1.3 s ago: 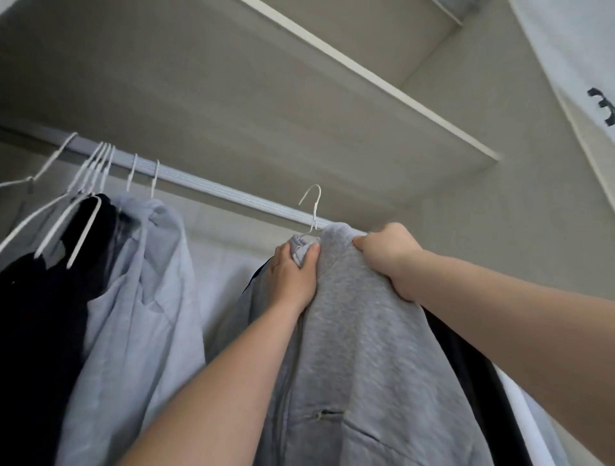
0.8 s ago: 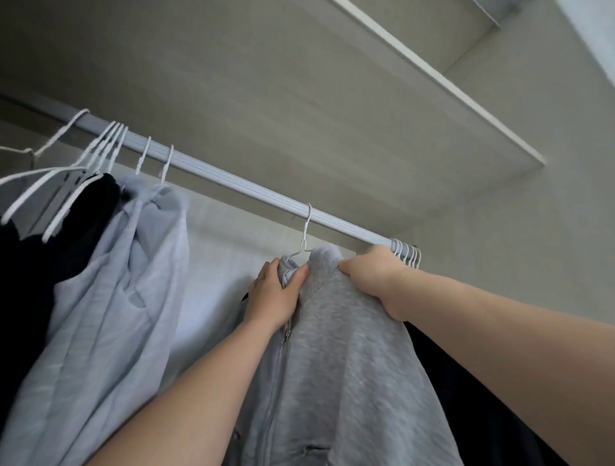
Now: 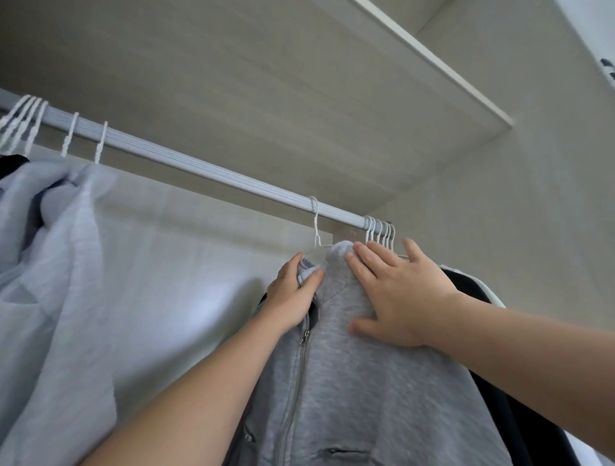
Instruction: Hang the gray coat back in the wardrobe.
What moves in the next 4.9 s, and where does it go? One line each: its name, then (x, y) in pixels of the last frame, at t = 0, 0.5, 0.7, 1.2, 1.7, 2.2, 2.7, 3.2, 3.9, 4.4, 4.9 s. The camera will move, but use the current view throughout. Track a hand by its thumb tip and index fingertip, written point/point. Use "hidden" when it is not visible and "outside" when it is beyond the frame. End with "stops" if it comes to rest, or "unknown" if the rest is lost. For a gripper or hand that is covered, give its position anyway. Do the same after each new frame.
gray zip coat on a hanger: (356, 394) (432, 400) (446, 406) outside stops
light gray tops on hangers: (48, 317) (48, 317) (48, 317) (48, 317) (38, 446) (32, 431) (131, 416) (224, 421) (185, 411) (104, 426) (170, 459)
black clothes on hangers: (10, 165) (10, 165) (10, 165) (10, 165) (10, 165) (10, 165) outside hidden hidden outside outside
left hand: (321, 267)/(302, 252) (381, 284)/(360, 272) (384, 285)/(362, 271) (347, 258)/(324, 241) (161, 210)/(109, 155) (33, 203)/(16, 197) (147, 256)/(145, 245) (187, 129)/(151, 177) outside outside/(47, 211) (85, 158)/(8, 180)
right hand: (346, 318)/(348, 244) (403, 337)/(410, 265) (403, 337)/(411, 264) (375, 255)/(376, 232) (242, 207)/(240, 189) (129, 189)/(110, 208) (178, 182)/(152, 204) (193, 181)/(198, 226) (181, 223)/(181, 228) (109, 202)/(92, 217) (144, 183)/(106, 213)

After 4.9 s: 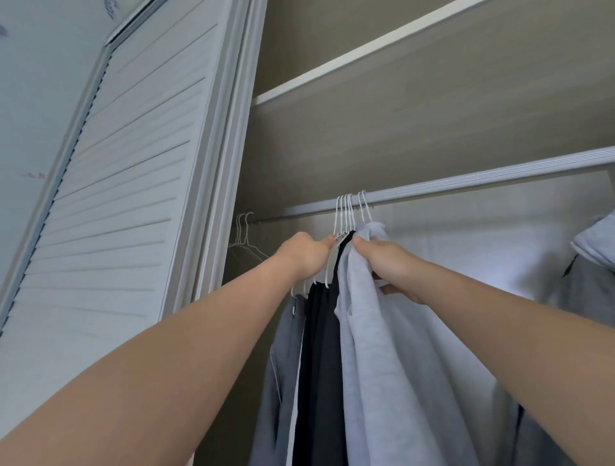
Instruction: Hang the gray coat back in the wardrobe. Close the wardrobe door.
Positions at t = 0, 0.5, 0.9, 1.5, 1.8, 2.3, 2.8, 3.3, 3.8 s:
light gray tops on hangers: (394, 365) (307, 377) (307, 377) (307, 377) (307, 377) (307, 377) (307, 377) hidden hidden
black clothes on hangers: (322, 375) outside outside outside outside outside hidden hidden hidden
white and gray trousers on hangers: (283, 380) (239, 457) (239, 457) (239, 457) (239, 457) hidden hidden hidden hidden
white louvered sliding wardrobe door: (120, 250) (120, 250) (120, 250) (106, 281) (112, 277) (144, 284) (191, 302) (258, 320) (359, 336)
left hand: (331, 235)/(315, 252) (260, 236)/(261, 209) (101, 291)/(115, 258) (108, 362)/(110, 301) (114, 369)/(120, 303) (180, 390)/(173, 310) (287, 435)/(280, 338) outside/(483, 400) unknown
right hand: (354, 236)/(347, 255) (303, 265)/(315, 241) (123, 343)/(152, 292) (116, 376)/(154, 299) (129, 380)/(166, 298) (212, 399)/(236, 304) (375, 442)/(371, 311) outside unknown

